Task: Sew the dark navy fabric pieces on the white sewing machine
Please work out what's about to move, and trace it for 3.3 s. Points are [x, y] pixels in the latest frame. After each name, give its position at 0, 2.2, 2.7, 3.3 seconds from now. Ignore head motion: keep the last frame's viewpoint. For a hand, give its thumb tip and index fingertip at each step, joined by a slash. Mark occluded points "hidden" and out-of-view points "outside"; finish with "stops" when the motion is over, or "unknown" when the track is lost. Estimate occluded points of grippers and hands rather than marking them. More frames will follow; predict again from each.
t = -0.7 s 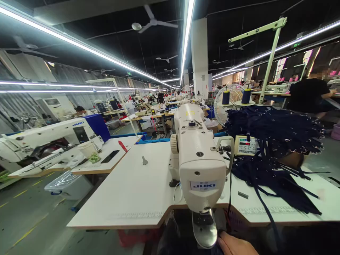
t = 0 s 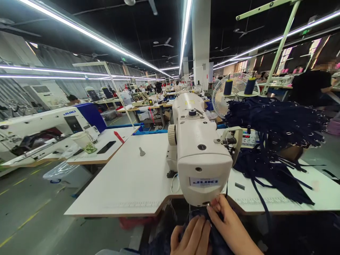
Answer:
dark navy fabric garment with straps: [205, 230] [197, 229] [208, 231] [206, 233]
left hand: [207, 237]/[210, 223] [164, 230]/[172, 207] [201, 238]/[206, 221] [202, 235]/[205, 219]
right hand: [208, 205]/[210, 208] [224, 210]/[225, 209] [215, 212]/[211, 204] [208, 205]/[199, 197]

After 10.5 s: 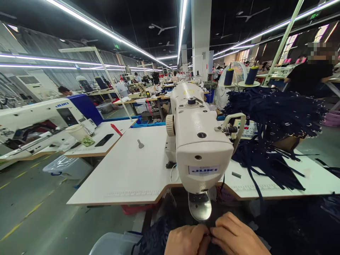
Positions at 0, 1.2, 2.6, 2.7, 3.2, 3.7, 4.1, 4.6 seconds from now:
dark navy fabric garment with straps: [210, 244] [210, 248] [214, 241] [210, 238] [210, 222] [210, 219] [211, 220] [212, 216]
right hand: [215, 236]/[212, 238] [215, 229]/[215, 237] [213, 222]/[213, 225] [210, 215]/[209, 216] [206, 196]/[206, 196] [205, 185]/[200, 181] [203, 182]/[196, 177] [205, 183]/[198, 177]

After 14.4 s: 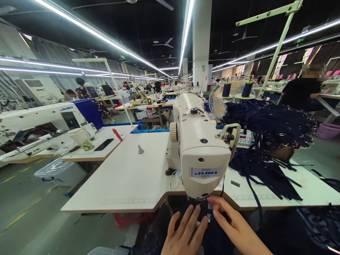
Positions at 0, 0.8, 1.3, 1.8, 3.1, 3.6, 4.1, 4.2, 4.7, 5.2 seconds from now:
dark navy fabric garment with straps: [207, 230] [207, 227] [208, 228] [207, 225] [205, 215] [207, 219] [192, 232] [186, 227] [198, 225] [199, 227]
left hand: [202, 231]/[207, 217] [202, 222]/[202, 208] stops
right hand: [214, 209]/[207, 201] [205, 198]/[198, 198] [206, 196]/[203, 205] [206, 198]/[206, 208] [206, 199]/[206, 208] [214, 209]/[215, 214] [220, 215]/[220, 221] [210, 214]/[208, 219] [204, 207]/[205, 212] [203, 210]/[202, 219]

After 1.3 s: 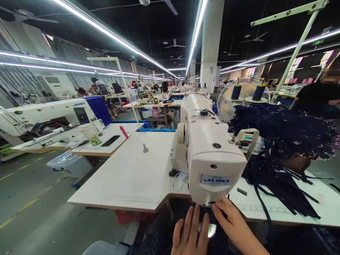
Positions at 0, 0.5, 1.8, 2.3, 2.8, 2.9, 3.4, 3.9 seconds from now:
dark navy fabric garment with straps: [212, 237] [212, 234] [209, 223] [211, 227] [195, 240] [189, 234] [202, 233] [203, 235]
right hand: [212, 203]/[208, 212] [211, 205]/[211, 216] [211, 206]/[211, 215] [219, 217]/[220, 223] [227, 226]/[225, 232] [215, 222]/[213, 228] [209, 214]/[210, 220] [207, 217]/[206, 227]

